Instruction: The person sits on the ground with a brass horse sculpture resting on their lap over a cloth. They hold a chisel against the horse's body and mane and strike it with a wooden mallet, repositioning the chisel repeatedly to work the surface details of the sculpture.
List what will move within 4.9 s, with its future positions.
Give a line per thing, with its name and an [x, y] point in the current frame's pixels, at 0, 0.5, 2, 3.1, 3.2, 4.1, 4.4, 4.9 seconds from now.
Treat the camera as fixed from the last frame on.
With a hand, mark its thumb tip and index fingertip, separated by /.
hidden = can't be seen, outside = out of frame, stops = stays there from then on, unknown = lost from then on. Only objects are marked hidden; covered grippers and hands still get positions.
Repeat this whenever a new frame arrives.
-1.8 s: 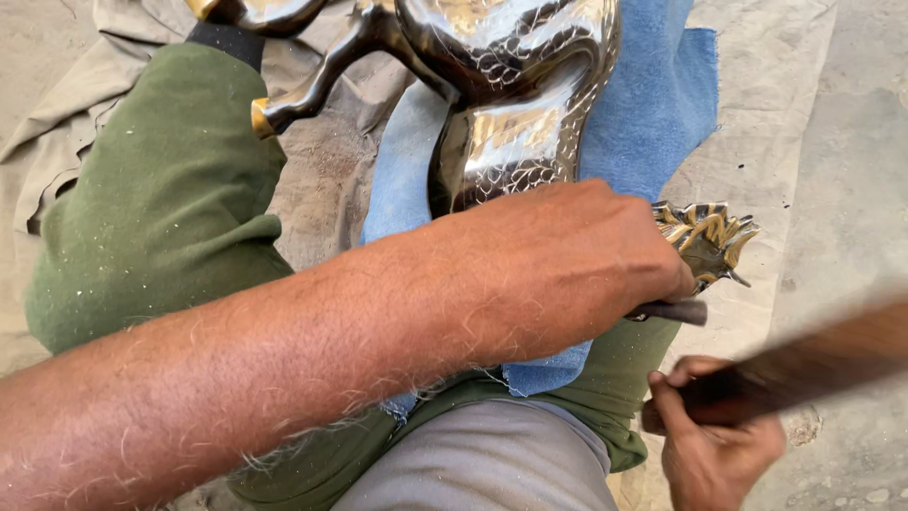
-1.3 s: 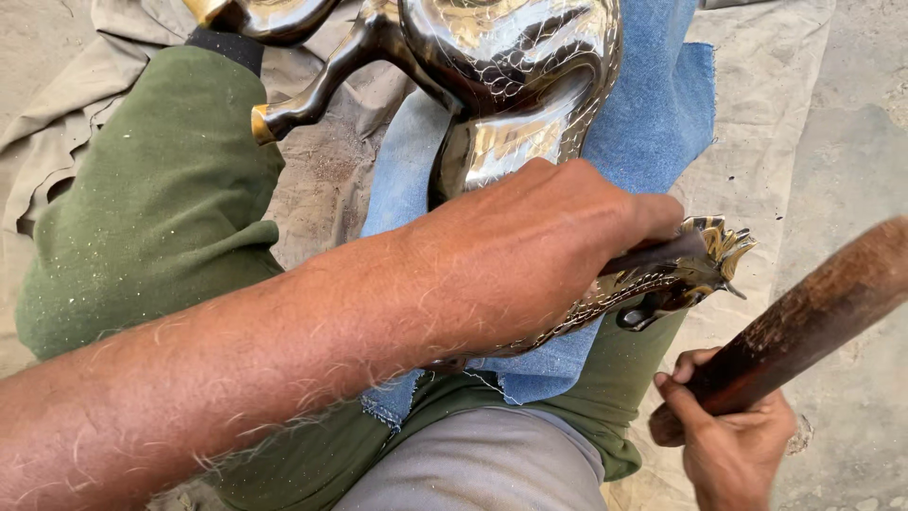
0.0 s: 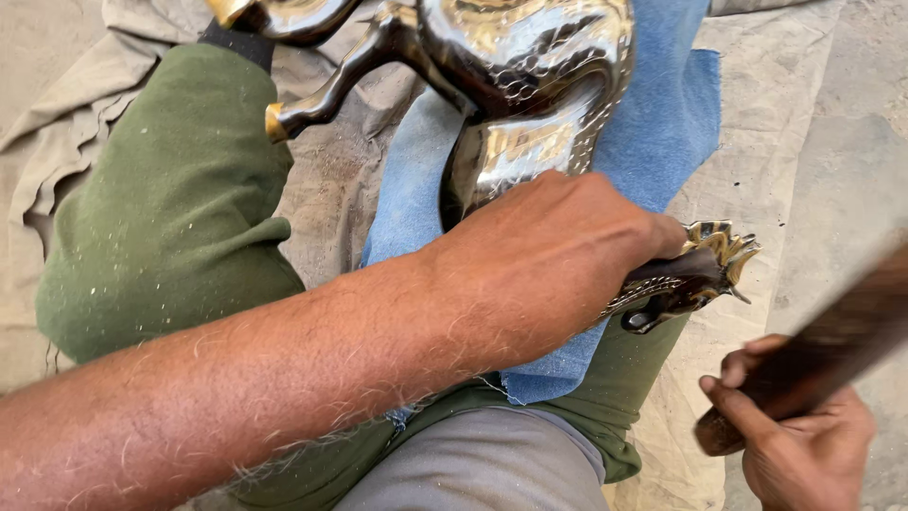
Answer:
dark metal chisel: [650, 271] [645, 261] [634, 287] [630, 261] [627, 259] [640, 265] [635, 265] [618, 260]
wooden stick mallet: [823, 348] [825, 324] [838, 353] [822, 319] [829, 316] [847, 340] [753, 294] [754, 253]
left hand: [615, 259]/[660, 256] [608, 258]/[654, 241] [582, 280]/[644, 259] [580, 283]/[655, 228] [581, 273]/[654, 229] [613, 259]/[656, 249] [612, 257]/[655, 250] [592, 263]/[635, 242]
right hand: [722, 381]/[755, 349] [735, 360]/[772, 325] [738, 359]/[768, 349] [685, 378]/[722, 357] [692, 376]/[726, 354] [734, 376]/[756, 358] [726, 388]/[732, 359] [735, 365]/[741, 316]

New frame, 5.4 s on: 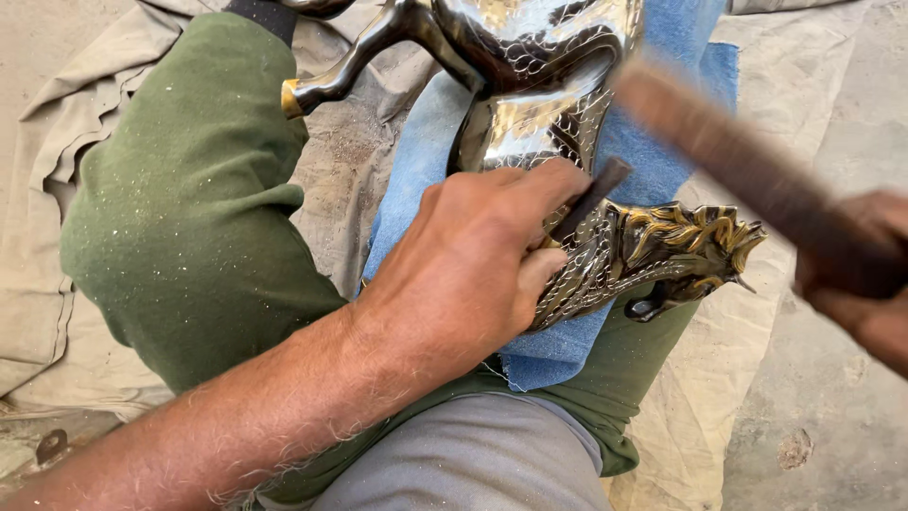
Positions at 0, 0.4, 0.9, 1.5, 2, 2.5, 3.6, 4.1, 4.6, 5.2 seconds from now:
dark metal chisel: [575, 216] [567, 229] [638, 291] [640, 298] [630, 244] [629, 248] [589, 227] [565, 214] [556, 219] [553, 218]
wooden stick mallet: [759, 177] [828, 148] [840, 338] [837, 407] [847, 299] [867, 325] [871, 195] [907, 94] [891, 95] [874, 95]
left hand: [558, 257]/[582, 190] [559, 266]/[582, 196] [607, 272]/[660, 272] [607, 286]/[696, 291] [595, 244]/[659, 220] [589, 244]/[657, 225] [566, 260]/[607, 207] [552, 259]/[579, 170] [546, 269]/[557, 182] [554, 258]/[555, 154]
right hand: [805, 285]/[824, 250] [830, 258]/[855, 244] [707, 369]/[733, 362] [684, 376]/[716, 381] [716, 374]/[741, 359] [737, 377]/[766, 360] [779, 317]/[803, 278] [865, 263]/[890, 246] [876, 239]/[893, 224] [883, 240]/[901, 225]

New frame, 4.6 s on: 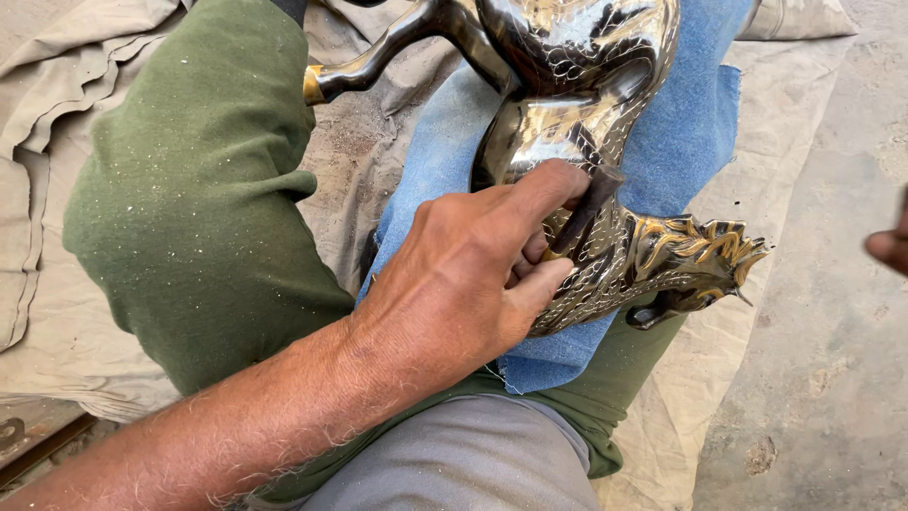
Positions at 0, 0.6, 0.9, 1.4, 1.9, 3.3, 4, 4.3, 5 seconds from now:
dark metal chisel: [576, 226] [576, 225] [578, 222] [621, 250] [639, 312] [676, 268] [673, 312] [665, 302] [668, 286]
wooden stick mallet: [865, 132] [850, 131] [842, 131] outside [851, 448] [771, 376] [774, 412] [771, 470] [811, 402]
left hand: [562, 274]/[581, 189] [571, 264]/[586, 163] [566, 261]/[584, 178] [582, 278]/[636, 223] [610, 297]/[661, 304] [681, 263]/[719, 263] [681, 303]/[673, 310] [638, 284]/[712, 305] [632, 276]/[705, 275]
right hand: [843, 264]/[859, 251] [850, 266]/[866, 253] [851, 261]/[870, 246] [810, 359]/[836, 345] [734, 394]/[781, 402] [643, 394]/[671, 382] [637, 397]/[662, 395] [656, 405]/[701, 423] [671, 400]/[694, 399]

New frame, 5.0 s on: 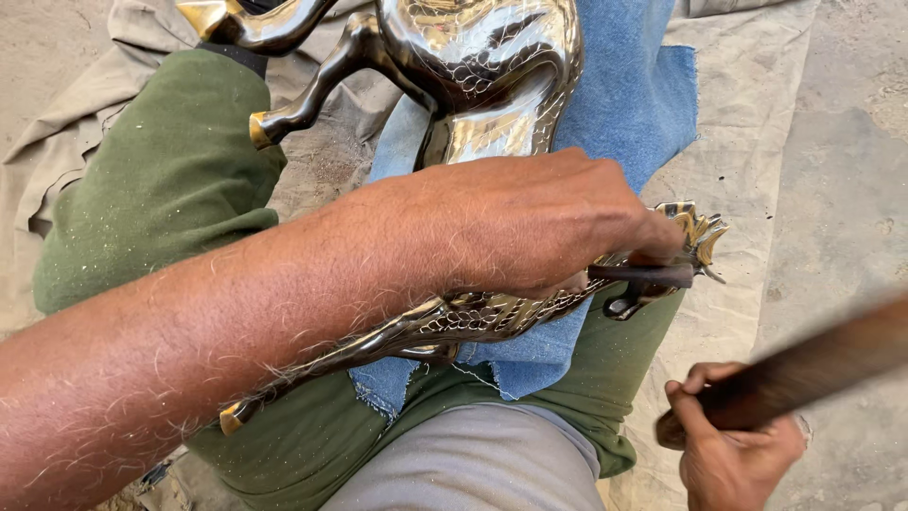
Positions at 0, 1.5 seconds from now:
wooden stick mallet: [806, 372] [773, 376]
left hand: [583, 266]/[652, 257] [558, 293]/[640, 231]

